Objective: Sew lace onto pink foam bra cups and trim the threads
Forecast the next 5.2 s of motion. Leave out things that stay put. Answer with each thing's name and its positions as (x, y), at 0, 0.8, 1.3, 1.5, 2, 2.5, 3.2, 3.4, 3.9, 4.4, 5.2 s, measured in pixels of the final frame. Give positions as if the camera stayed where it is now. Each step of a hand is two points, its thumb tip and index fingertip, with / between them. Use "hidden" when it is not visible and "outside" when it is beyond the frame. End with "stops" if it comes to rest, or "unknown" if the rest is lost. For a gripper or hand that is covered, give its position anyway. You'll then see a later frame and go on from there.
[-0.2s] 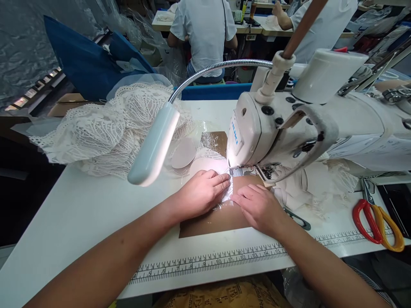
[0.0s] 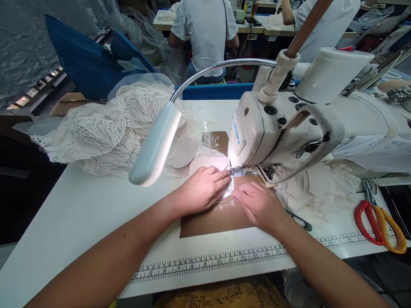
pink foam bra cup with white lace: (212, 173) (207, 163) (215, 185) (220, 188) (216, 187) (214, 182) (205, 166) (203, 164) (201, 162) (222, 239) (215, 243)
black thread snips: (300, 222) (300, 222) (300, 222) (300, 222) (300, 222) (300, 222) (300, 222) (300, 222) hidden hidden (241, 202)
left hand: (226, 191)/(232, 181) (221, 182)/(231, 175) (223, 199)/(220, 185) (229, 208)/(225, 195) (227, 202)/(234, 194) (227, 197)/(235, 187) (216, 181)/(226, 172) (215, 177)/(224, 169) (211, 175)/(216, 168) (220, 238)/(231, 207) (228, 217)/(227, 216)
right hand: (246, 198)/(234, 196) (247, 188)/(231, 178) (251, 188)/(238, 180) (253, 189)/(240, 182) (250, 205)/(242, 206) (250, 203)/(239, 201) (242, 189)/(232, 181) (239, 188)/(230, 179) (269, 208)/(261, 199) (285, 214)/(274, 207) (245, 208)/(233, 194)

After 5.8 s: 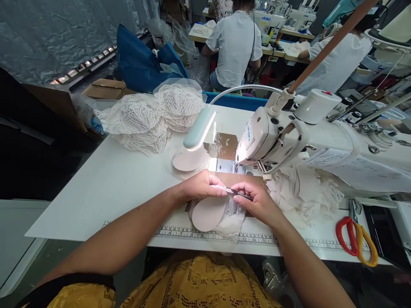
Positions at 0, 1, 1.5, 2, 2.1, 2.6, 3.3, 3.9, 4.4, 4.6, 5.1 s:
pink foam bra cup with white lace: (216, 214) (216, 218) (217, 227) (222, 229) (220, 230) (217, 236) (213, 237) (208, 232) (230, 235) stops
pink foam bra cup with white lace: (189, 161) (189, 161) (189, 161) (189, 161) (189, 161) (189, 161) (189, 161) (193, 164) (196, 196) (198, 202) (198, 207)
black thread snips: (239, 194) (238, 196) (231, 198) (247, 200) (246, 200) (236, 202) (224, 202) (208, 222) (232, 193) (221, 187) (225, 183)
left hand: (229, 194)/(226, 197) (230, 200)/(219, 200) (228, 206)/(227, 198) (200, 213)/(205, 203) (209, 210)/(211, 206) (220, 204)/(221, 209) (220, 206)/(218, 212) (202, 168)/(204, 157) (207, 174)/(205, 178) (206, 183)/(208, 177) (214, 190)/(214, 195)
right hand: (234, 197)/(230, 192) (233, 200)/(229, 196) (228, 200)/(227, 188) (238, 203)/(237, 204) (235, 206)/(236, 207) (231, 207)/(227, 200) (221, 204)/(218, 203) (210, 221)/(204, 221) (223, 199)/(221, 188) (212, 190)/(222, 198) (224, 185)/(218, 182)

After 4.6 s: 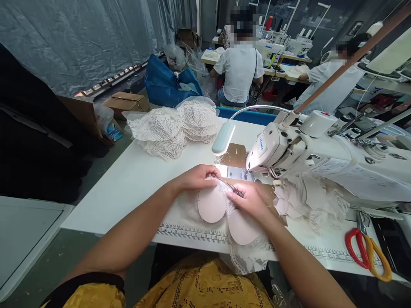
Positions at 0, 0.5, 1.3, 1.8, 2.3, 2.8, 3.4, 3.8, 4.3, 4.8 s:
pink foam bra cup with white lace: (213, 204) (213, 208) (214, 213) (212, 211) (213, 208) (214, 209) (215, 209) (215, 210) (215, 211) (215, 215)
black thread snips: (235, 190) (237, 186) (233, 193) (235, 189) (238, 181) (238, 190) (238, 191) (239, 191) (239, 192) (235, 190)
left hand: (222, 185)/(223, 181) (229, 192)/(228, 197) (226, 199)/(228, 199) (218, 194)/(222, 189) (229, 191)/(229, 194) (232, 193)/(227, 197) (230, 191)/(228, 196) (231, 192)/(219, 198) (232, 195)/(215, 196) (233, 198)/(215, 195)
right hand: (227, 192)/(235, 200) (238, 188)/(231, 186) (230, 195)/(229, 189) (227, 193)/(228, 194) (238, 186)/(233, 183) (232, 193)/(230, 192) (232, 193)/(230, 192) (233, 194)/(231, 193) stops

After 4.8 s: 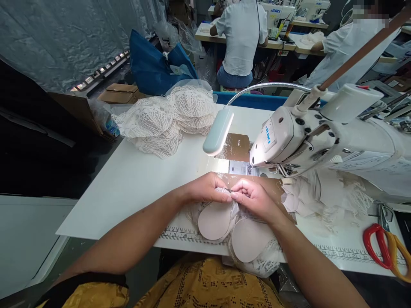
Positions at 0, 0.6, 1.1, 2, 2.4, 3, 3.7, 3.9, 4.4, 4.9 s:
pink foam bra cup with white lace: (251, 242) (249, 249) (179, 214) hidden hidden hidden hidden hidden hidden hidden
pink foam bra cup with white lace: (215, 219) (213, 222) (163, 191) (145, 114) hidden hidden hidden hidden hidden hidden
black thread snips: (236, 192) (276, 218) (224, 175) (270, 216) (287, 231) (301, 215) (299, 223) (314, 230) stops
pink foam bra cup with white lace: hidden hidden hidden hidden hidden (326, 202) (260, 253) (241, 257) (232, 279) (242, 243)
pink foam bra cup with white lace: hidden hidden hidden hidden hidden hidden (238, 254) (222, 260) (196, 219) (156, 198)
left hand: (234, 201)/(214, 197) (217, 213)/(216, 206) (146, 181)/(157, 175) (133, 106)/(128, 106) (262, 215)/(274, 207) (352, 190)/(353, 189) (263, 217)/(264, 210) (247, 229)/(246, 229) (190, 203)/(191, 195) (182, 229)/(186, 198)
right hand: (232, 195)/(233, 195) (260, 227)/(263, 221) (209, 177)/(206, 181) (231, 191)/(222, 189) (291, 233)/(284, 229) (315, 224)/(305, 207) (305, 232)/(298, 218) (265, 249)/(262, 221) (240, 246)/(239, 243) (230, 291)/(226, 279)

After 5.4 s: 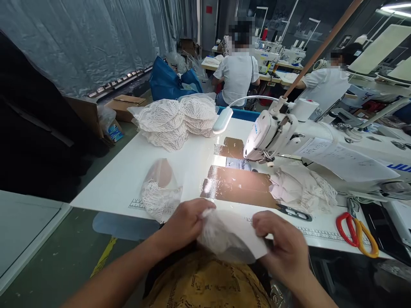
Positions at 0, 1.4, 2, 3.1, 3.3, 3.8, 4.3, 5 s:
pink foam bra cup with white lace: (231, 235) (236, 260) (235, 230) (239, 197) (228, 201) (226, 206) (226, 207) (219, 168)
left hand: (204, 221)/(217, 218) (225, 262)/(239, 268) (229, 237)/(235, 235) (217, 229)/(210, 231) (217, 209)/(223, 182) (228, 203)/(229, 200) (232, 194)/(231, 200) (216, 155)/(210, 163)
right hand: (254, 240)/(258, 244) (256, 236)/(253, 240) (243, 223)/(246, 211) (251, 188)/(252, 195) (235, 202)/(236, 204) (233, 197)/(234, 204) (236, 195)/(234, 194) (257, 183)/(254, 184)

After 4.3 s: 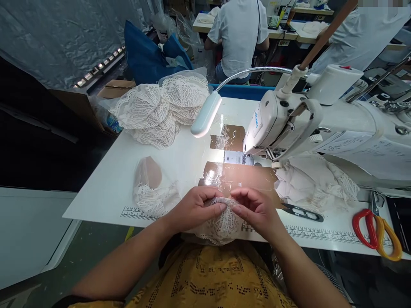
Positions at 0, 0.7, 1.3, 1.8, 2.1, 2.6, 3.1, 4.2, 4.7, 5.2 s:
pink foam bra cup with white lace: (220, 221) (208, 175) (226, 172) (226, 163) (226, 161) (225, 156) (200, 170) (161, 174) (155, 168) (155, 168)
pink foam bra cup with white lace: (153, 185) (153, 185) (153, 185) (153, 185) (153, 185) (153, 185) (153, 185) hidden (230, 198) (223, 227)
left hand: (227, 206)/(226, 211) (205, 159)/(199, 168) (243, 178)/(238, 184) (241, 169)/(245, 166) (239, 167)/(245, 164) (236, 163)/(241, 155) (184, 165)/(183, 155) (175, 194)/(171, 173) (192, 204)/(202, 202) (211, 236)/(224, 203)
right hand: (231, 207)/(230, 203) (258, 189)/(255, 187) (253, 182)/(244, 184) (251, 175)/(242, 170) (253, 176)/(242, 170) (252, 177)/(241, 167) (248, 178)/(241, 171) unknown

